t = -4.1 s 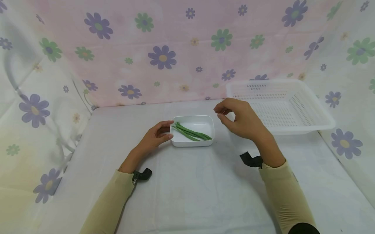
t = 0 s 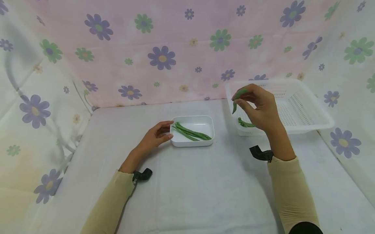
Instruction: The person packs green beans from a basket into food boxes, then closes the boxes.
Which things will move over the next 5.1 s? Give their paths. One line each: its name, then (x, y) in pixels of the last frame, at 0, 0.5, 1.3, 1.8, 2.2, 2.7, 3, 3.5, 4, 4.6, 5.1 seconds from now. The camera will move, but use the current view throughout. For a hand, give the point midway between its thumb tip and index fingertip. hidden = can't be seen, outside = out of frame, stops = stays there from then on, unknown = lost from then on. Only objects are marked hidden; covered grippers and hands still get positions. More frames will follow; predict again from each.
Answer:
green bean: (235, 98) (213, 109) (202, 123) (196, 125) (192, 129) (192, 131) stops
right hand: (232, 100) (210, 109) (194, 119) (193, 128) (193, 133) (194, 133) (194, 133) (200, 124) (216, 112) (234, 104) (238, 108)

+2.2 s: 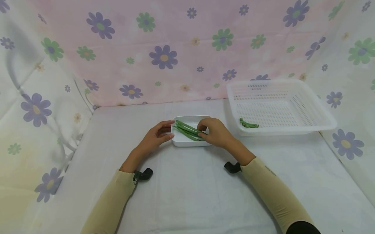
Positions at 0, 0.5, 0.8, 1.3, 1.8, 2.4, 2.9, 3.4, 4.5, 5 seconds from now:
right hand: (194, 133) (195, 133) (195, 133) (201, 124) (218, 113) (236, 104) (240, 109) (239, 118) (241, 121) (241, 116)

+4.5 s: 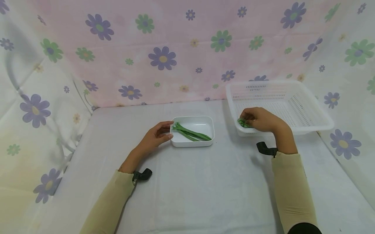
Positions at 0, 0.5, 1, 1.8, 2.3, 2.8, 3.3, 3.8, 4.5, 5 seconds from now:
green bean: (245, 122) (244, 115) (242, 107) (234, 103) (220, 111) (207, 118) (202, 123) (199, 126) (195, 129) (195, 131)
right hand: (240, 121) (239, 117) (238, 110) (229, 106) (214, 112) (202, 120) (196, 125) (195, 129) (195, 134) (196, 134)

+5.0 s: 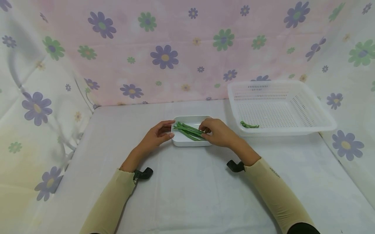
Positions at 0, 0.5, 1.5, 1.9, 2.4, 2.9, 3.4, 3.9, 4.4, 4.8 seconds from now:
green bean: hidden hidden hidden hidden (248, 124) (249, 122) (248, 112) (248, 103) (243, 99) (234, 101)
right hand: (197, 133) (206, 123) (243, 110) (242, 121) (242, 124) (243, 122) (243, 111) (244, 101) (240, 99) (230, 102)

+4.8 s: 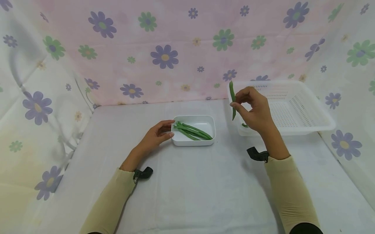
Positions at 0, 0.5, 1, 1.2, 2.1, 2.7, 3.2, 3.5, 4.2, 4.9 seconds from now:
green bean: (234, 101) (218, 109) (208, 119) (207, 122) (199, 125) (194, 127) stops
right hand: (230, 101) (214, 110) (204, 120) (201, 124) (198, 130) (197, 132) (199, 130) (202, 127) (224, 110) (240, 114)

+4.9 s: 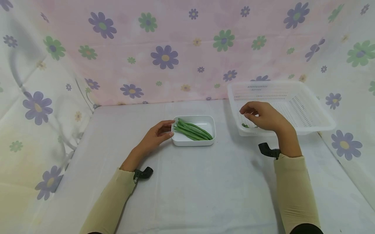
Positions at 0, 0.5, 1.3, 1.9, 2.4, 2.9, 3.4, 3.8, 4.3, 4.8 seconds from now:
green bean: (251, 127) (251, 127) (248, 128) (248, 124) (249, 116) (246, 108) (242, 104) (229, 108) (210, 119) (205, 125)
right hand: (240, 114) (240, 122) (241, 126) (243, 123) (243, 113) (241, 104) (237, 101) (224, 106) (206, 117) (198, 123)

